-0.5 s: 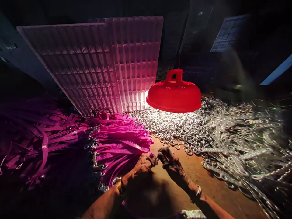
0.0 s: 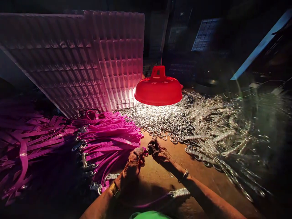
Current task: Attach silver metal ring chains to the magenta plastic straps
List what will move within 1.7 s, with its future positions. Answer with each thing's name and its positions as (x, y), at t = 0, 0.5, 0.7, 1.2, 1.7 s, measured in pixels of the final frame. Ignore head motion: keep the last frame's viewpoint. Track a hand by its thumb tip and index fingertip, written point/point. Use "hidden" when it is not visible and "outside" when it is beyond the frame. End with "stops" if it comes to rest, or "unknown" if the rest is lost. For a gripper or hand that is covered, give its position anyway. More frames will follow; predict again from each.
magenta plastic strap: (142, 155) (137, 181) (138, 181) (145, 200) (141, 207)
left hand: (139, 154)/(144, 154) (146, 158)/(148, 155) (147, 154)/(149, 158) (155, 193)/(143, 201) (157, 204)/(153, 218)
right hand: (149, 149)/(148, 147) (148, 154)/(150, 156) (148, 151)/(149, 155) (157, 208)/(152, 203) (156, 218)/(158, 213)

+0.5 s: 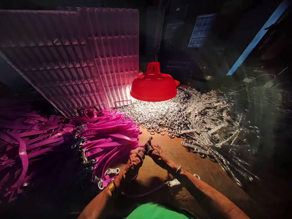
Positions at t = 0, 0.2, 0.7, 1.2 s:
magenta plastic strap: (136, 173) (136, 172) (143, 189) (140, 195)
left hand: (144, 151)/(146, 149) (145, 147)/(147, 152) (152, 181)/(142, 189) (154, 190)/(151, 204)
right hand: (146, 148)/(148, 150) (146, 145)/(147, 149) (155, 196)/(150, 192) (154, 204)/(156, 200)

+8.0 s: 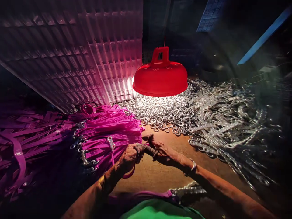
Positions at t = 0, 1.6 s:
magenta plastic strap: (131, 172) (120, 203)
left hand: (147, 149)/(142, 154) (161, 210)/outside
right hand: (149, 151)/(145, 151) outside/(154, 204)

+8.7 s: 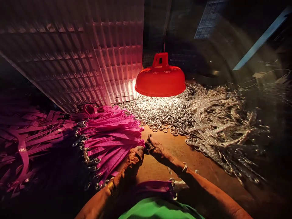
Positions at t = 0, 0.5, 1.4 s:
magenta plastic strap: (143, 149) (133, 173) (149, 183)
left hand: (146, 148)/(142, 155) (146, 153)/(143, 159) (154, 188)/(149, 201)
right hand: (147, 144)/(147, 148) (149, 156)/(146, 156) (153, 203)/(152, 192)

